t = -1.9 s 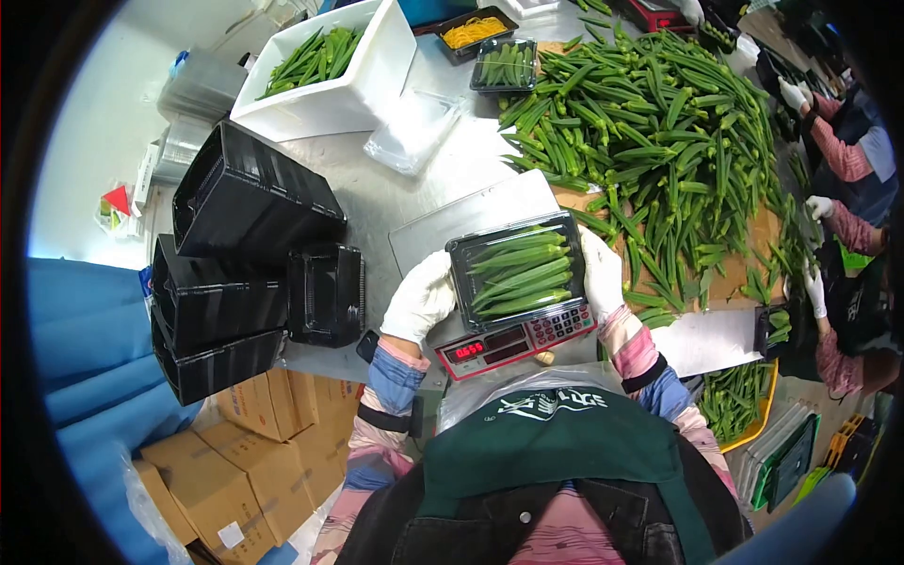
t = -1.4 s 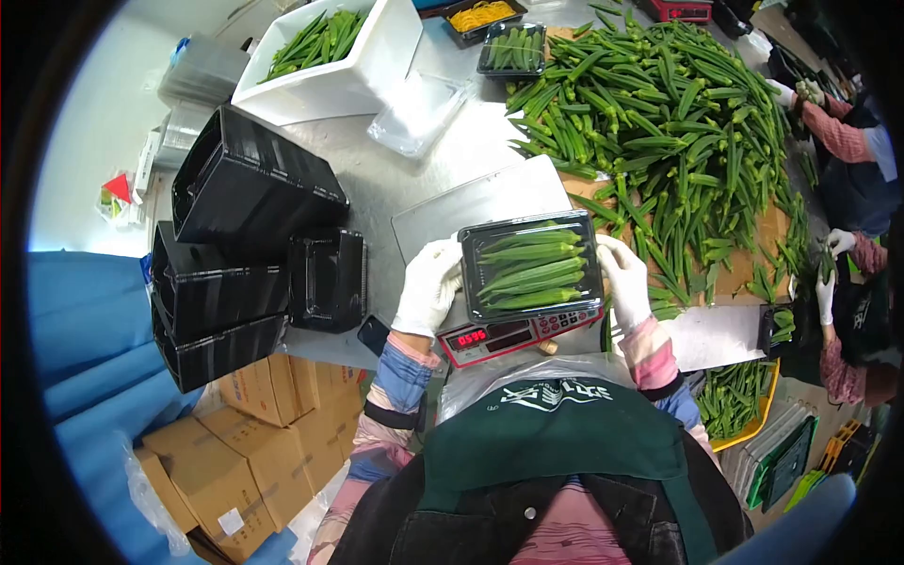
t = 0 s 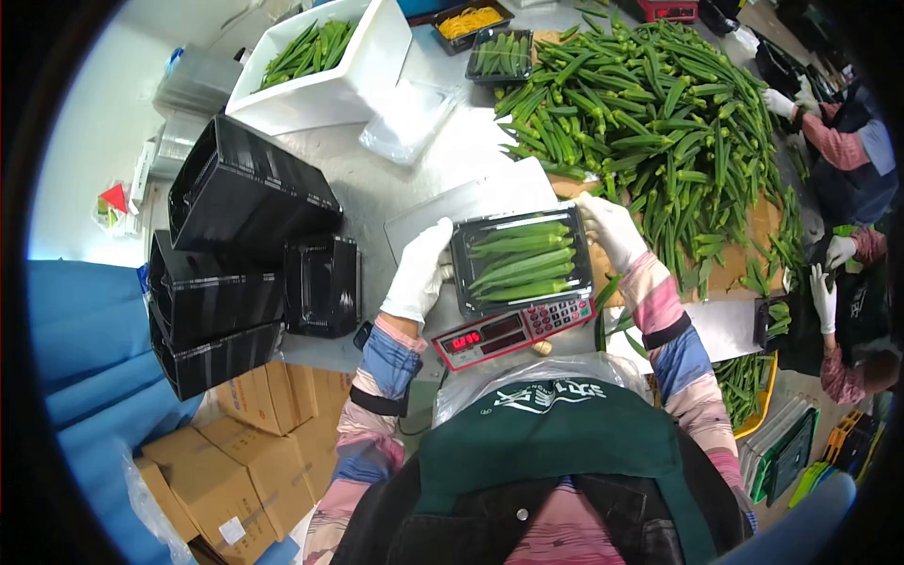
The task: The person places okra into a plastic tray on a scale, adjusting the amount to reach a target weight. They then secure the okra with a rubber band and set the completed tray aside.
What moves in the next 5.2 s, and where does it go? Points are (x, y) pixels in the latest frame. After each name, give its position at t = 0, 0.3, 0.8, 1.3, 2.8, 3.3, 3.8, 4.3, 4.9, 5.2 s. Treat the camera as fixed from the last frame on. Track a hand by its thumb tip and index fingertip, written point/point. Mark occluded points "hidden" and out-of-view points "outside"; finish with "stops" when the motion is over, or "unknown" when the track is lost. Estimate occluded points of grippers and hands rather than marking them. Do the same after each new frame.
black tray of okra with clear lid: (521, 260) (526, 272) (518, 264) (497, 251) (496, 251) (499, 249) (499, 251) (498, 248) (504, 251) (505, 262)
left hand: (442, 231)/(455, 225) (449, 239)/(467, 233) (437, 238)/(453, 232) (451, 242)/(413, 210) (447, 257)/(418, 222) (446, 244)/(425, 216) (438, 289)/(416, 269) (440, 314)/(444, 297) (420, 233)/(431, 230) (421, 246)/(436, 238)
right hand: (583, 198)/(573, 210) (582, 211)/(569, 219) (571, 203)/(560, 206) (543, 228)/(553, 194) (528, 199)/(534, 161) (531, 186)/(520, 174) (584, 234)/(581, 221) (578, 254)/(565, 249) (545, 181)/(542, 195) (558, 200)/(540, 205)

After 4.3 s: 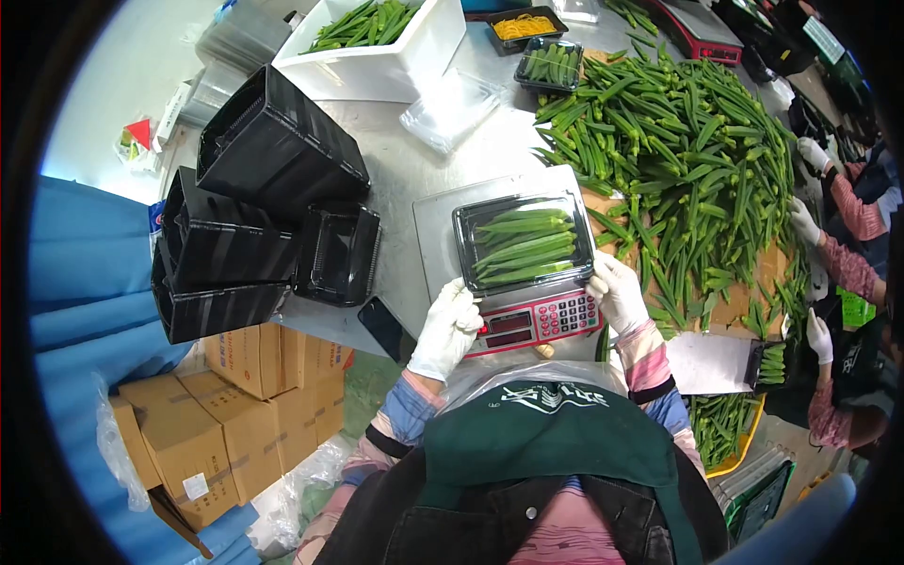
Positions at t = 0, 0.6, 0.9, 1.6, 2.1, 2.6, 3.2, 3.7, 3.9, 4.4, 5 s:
black tray of okra with clear lid: (524, 243) (528, 248) (530, 257) (462, 141) (410, 189) (409, 156) (413, 155) (428, 175) (446, 204) (592, 381) (632, 391)
black tray of yellow rubber bands: (524, 28) (524, 28) (524, 28) (524, 28) (531, 31) (520, 71) stops
yellow rubber band: hidden hidden hidden hidden hidden (528, 77) hidden hidden hidden (631, 244) (745, 343)
left hand: (457, 297)/(464, 282) (452, 216)/(462, 215) (452, 227)/(468, 222) (436, 164)/(453, 155) (400, 214)/(406, 211) (398, 180)/(396, 170) (397, 198)/(407, 182) (400, 231)/(428, 206) (406, 273)/(441, 249) (545, 399)/(574, 284) (613, 381)/(623, 316)
right hand: (598, 262)/(587, 256) (578, 188)/(572, 202) (589, 208)/(570, 209) (508, 28)/(520, 37) (518, 44)/(521, 41) (531, 79)/(528, 77) (483, 69)/(485, 70) (467, 213)/(456, 196) (497, 225)/(491, 216) (678, 276)/(640, 227) (752, 372)/(741, 304)

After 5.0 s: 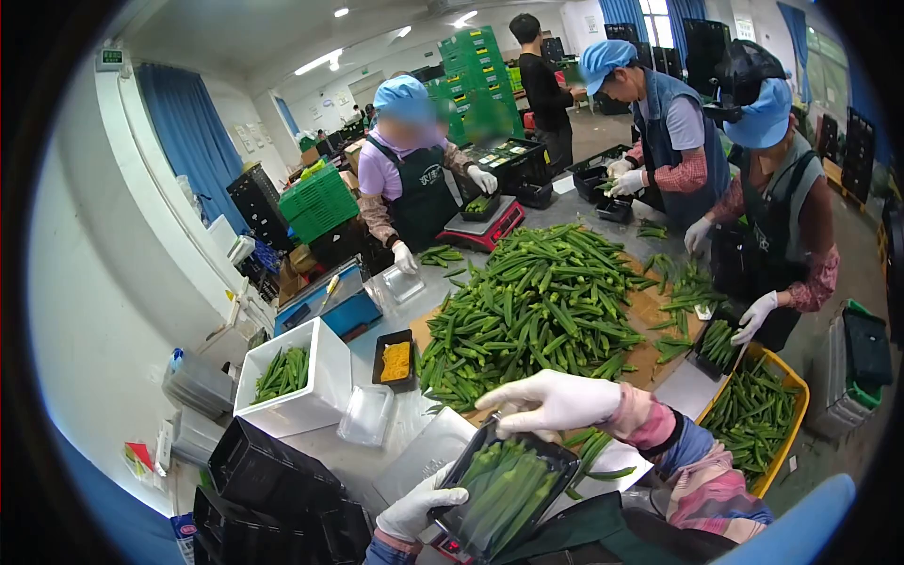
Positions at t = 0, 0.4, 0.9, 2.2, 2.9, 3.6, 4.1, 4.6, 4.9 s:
black tray of okra with clear lid: (503, 490) (494, 482) (470, 466) (430, 318) (421, 309) stops
black tray of okra: (719, 345) (719, 345) (719, 345) (719, 345) (685, 406) (582, 416) (435, 476) (430, 477) (427, 480)
yellow rubber band: (492, 421) (493, 439) (476, 496) hidden hidden hidden hidden hidden hidden
left hand: (469, 491)/(478, 461) (460, 480)/(475, 460) (444, 473)/(450, 457) (421, 316)/(419, 320) (448, 408)/(453, 405) (513, 446)/(505, 433) (404, 480)/(398, 463) (428, 493)/(419, 467) (431, 507)/(420, 479)
right hand: (501, 428)/(480, 408) (520, 453)/(493, 433) (507, 519)/(473, 491) (554, 422)/(554, 419) (689, 426)/(692, 426) (609, 442)/(607, 436) (486, 480)/(480, 465) (475, 479)/(467, 468) (468, 470)/(459, 460)

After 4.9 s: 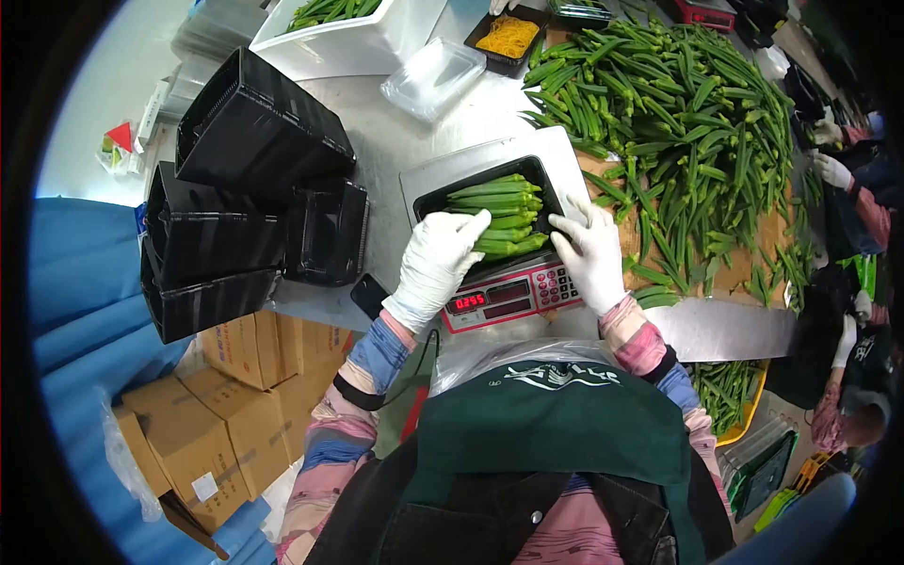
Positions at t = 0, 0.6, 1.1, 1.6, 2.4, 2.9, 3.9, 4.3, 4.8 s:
green okra pod: hidden (482, 194) (460, 162) (434, 166) (419, 155) hidden hidden hidden hidden
left hand: (474, 258)/(489, 215) (490, 252)/(492, 214) (459, 176)/(452, 158) (431, 169)/(447, 159) (430, 162)/(422, 152) (374, 191)/(369, 172) (428, 89)/(427, 86) (439, 94)/(434, 99) (439, 91)/(433, 93)
right hand: (557, 239)/(556, 219) (533, 205)/(537, 192) (526, 205)/(531, 198) (525, 194)/(529, 192) (671, 286)/(673, 258) (619, 249)/(623, 253) (573, 223)/(575, 199) (624, 182)/(623, 173) (622, 110)/(622, 109)

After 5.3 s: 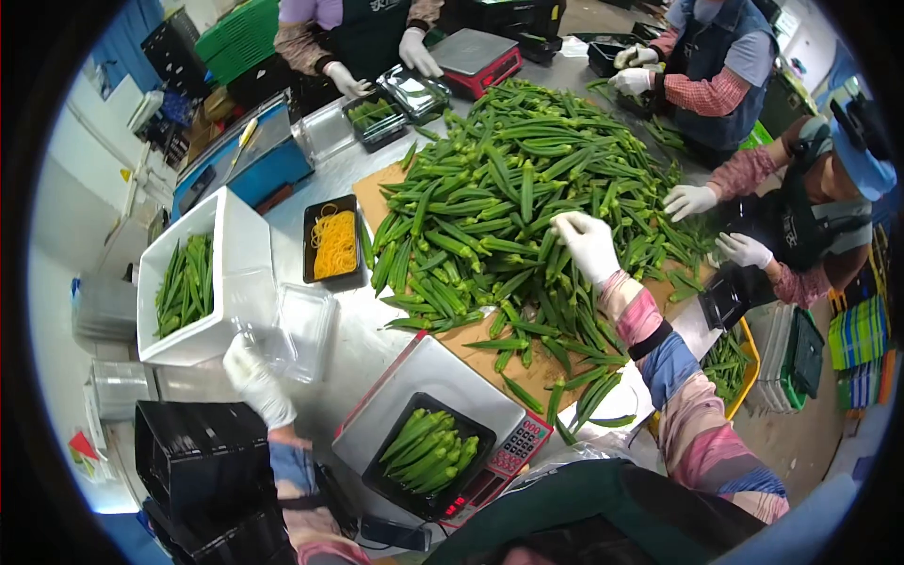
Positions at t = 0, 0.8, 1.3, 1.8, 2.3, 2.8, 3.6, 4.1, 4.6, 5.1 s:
clear plastic lid: (263, 318) (276, 452) (291, 462) (299, 498) (306, 534) (338, 516) (413, 465) (423, 450) stops
green okra pod: hidden (613, 247) (626, 261) (632, 312) (404, 459) hidden hidden hidden hidden hidden
left hand: (241, 346)/(240, 333) (267, 502)/(276, 487) (260, 513)/(277, 493) (277, 558)/(297, 540) outside/(310, 564) (300, 550)/(327, 541) (372, 489)/(335, 476) (381, 464)/(360, 454) (391, 516)/(366, 507) (426, 521)/(417, 505)
right hand: (558, 222)/(554, 222) (618, 236)/(615, 239) (642, 245)/(626, 238) (641, 292)/(619, 283) (429, 467)/(416, 458) (401, 426)/(387, 406) (449, 435)/(433, 408) (453, 410)/(442, 389) (494, 413)/(481, 392) (489, 417)/(485, 421)

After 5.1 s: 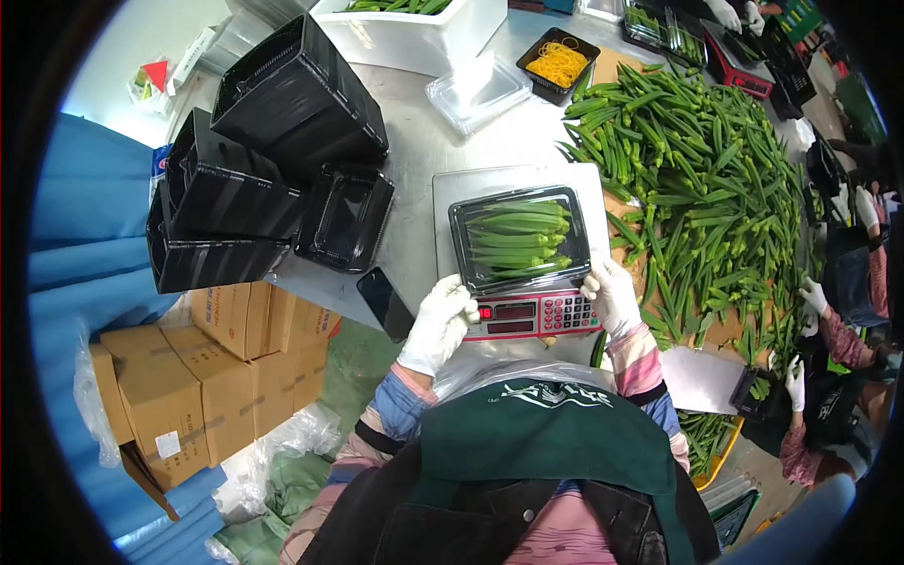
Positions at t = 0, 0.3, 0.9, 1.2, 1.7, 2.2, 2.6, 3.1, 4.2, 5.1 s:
black tray of okra: (518, 239) (519, 241) (523, 246) (546, 247) (537, 207) (498, 123) (453, 80) (460, 71) (590, 273) (627, 316)
clear plastic lid: (518, 237) (519, 240) (523, 244) (546, 245) (538, 206) (499, 122) (453, 79) (460, 71) (591, 272) (628, 315)
yellow rubber band: hidden hidden hidden hidden hidden hidden hidden (573, 52) hidden (706, 302)
left hand: (462, 294)/(464, 276) (454, 281)/(458, 266) (451, 207)/(466, 204) (482, 206)/(496, 195) (506, 211)/(517, 196) (468, 131)/(480, 129) (452, 98)/(446, 86) (458, 95)/(451, 79) (556, 282)/(587, 248) (624, 314)/(625, 267)
right hand: (593, 257)/(584, 260) (606, 238)/(598, 246) (586, 191)/(567, 184) (606, 175)/(586, 179) (607, 145)/(597, 157) (553, 61)/(546, 66) (560, 84)/(564, 84) (571, 56)/(573, 55) (654, 227)/(650, 233) (725, 368)/(705, 331)

